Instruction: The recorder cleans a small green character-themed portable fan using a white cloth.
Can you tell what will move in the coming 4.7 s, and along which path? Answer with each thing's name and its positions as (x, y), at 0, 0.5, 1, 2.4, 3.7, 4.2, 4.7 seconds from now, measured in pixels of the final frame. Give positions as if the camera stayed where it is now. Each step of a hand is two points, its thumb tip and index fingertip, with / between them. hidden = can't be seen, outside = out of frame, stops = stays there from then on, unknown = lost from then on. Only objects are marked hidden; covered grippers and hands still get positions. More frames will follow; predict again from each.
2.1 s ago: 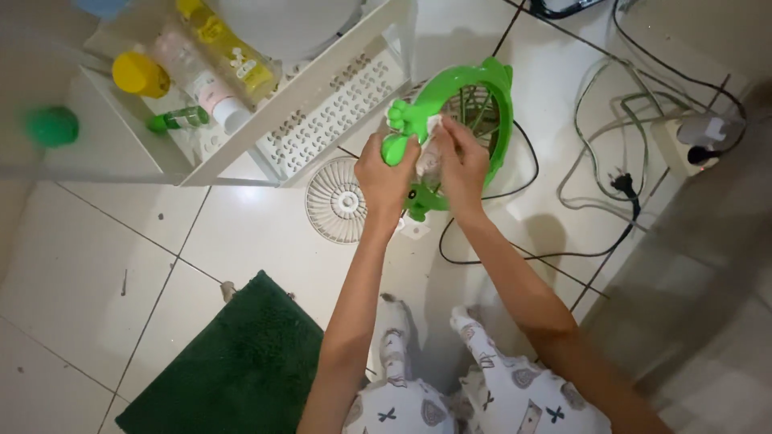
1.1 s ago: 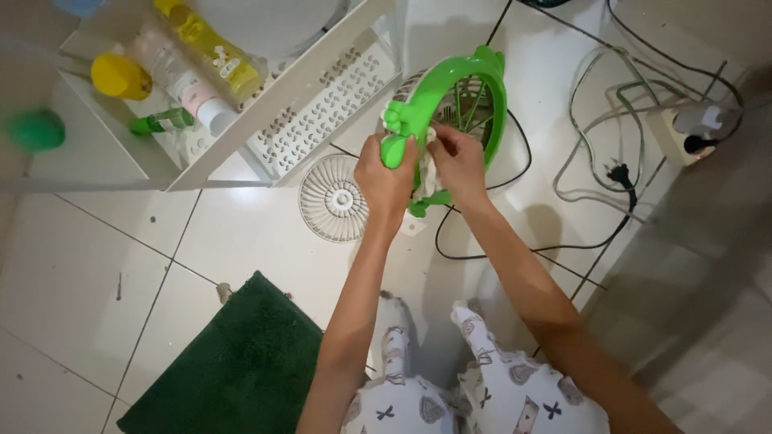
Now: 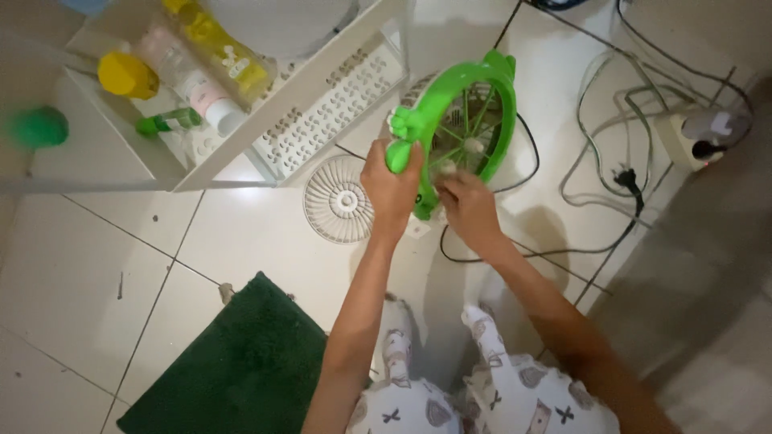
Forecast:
green frog-shaped fan: (458, 130) (460, 130) (455, 129) (437, 124) (437, 124) (437, 124) (458, 109)
white cloth: (445, 172) (453, 177) (505, 128) (543, 149) stops
round white fan grille: (343, 199) (343, 199) (343, 199) (343, 199) (348, 219) (425, 224) (505, 214)
left hand: (416, 141)/(394, 140) (413, 140)/(394, 142) (417, 141)/(396, 140) (295, 168)/(280, 161) (311, 207)/(313, 202) (426, 215)/(432, 216) (437, 140)/(435, 90)
right hand: (443, 191)/(438, 182) (453, 202)/(444, 186) (500, 157)/(498, 149) (437, 210)/(435, 202) (380, 275)/(365, 220) (444, 203)/(431, 165) (508, 182)/(494, 183)

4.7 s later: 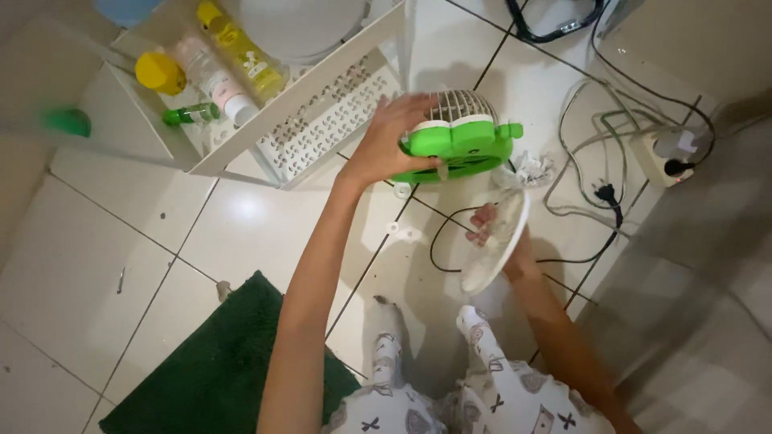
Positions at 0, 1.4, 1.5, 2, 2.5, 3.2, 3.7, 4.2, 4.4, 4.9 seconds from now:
green frog-shaped fan: (456, 140) (435, 150) (433, 149) (439, 146) (432, 147) (434, 148) (440, 151) (445, 152) stops
round white fan grille: (497, 241) (441, 152) (439, 150) (449, 149) (440, 145) (444, 147) (450, 150) (457, 153) stops
small round white cap: (403, 189) hidden hidden hidden hidden (451, 145) (462, 147) stops
left hand: (436, 167)/(435, 122) (376, 161)/(373, 159) (376, 160)/(373, 158) (381, 156)/(379, 153) (373, 149)/(370, 143) (395, 163)/(377, 157) (404, 164)/(383, 156) (413, 168)/(391, 158) stops
right hand: (501, 211)/(488, 211) (464, 115)/(493, 98) (454, 123)/(482, 92) (415, 214)/(426, 208) (404, 229)/(400, 209) (443, 159)/(455, 130) (462, 161)/(463, 130) (468, 160)/(459, 154) (463, 160)/(486, 141) (464, 156)/(464, 124)

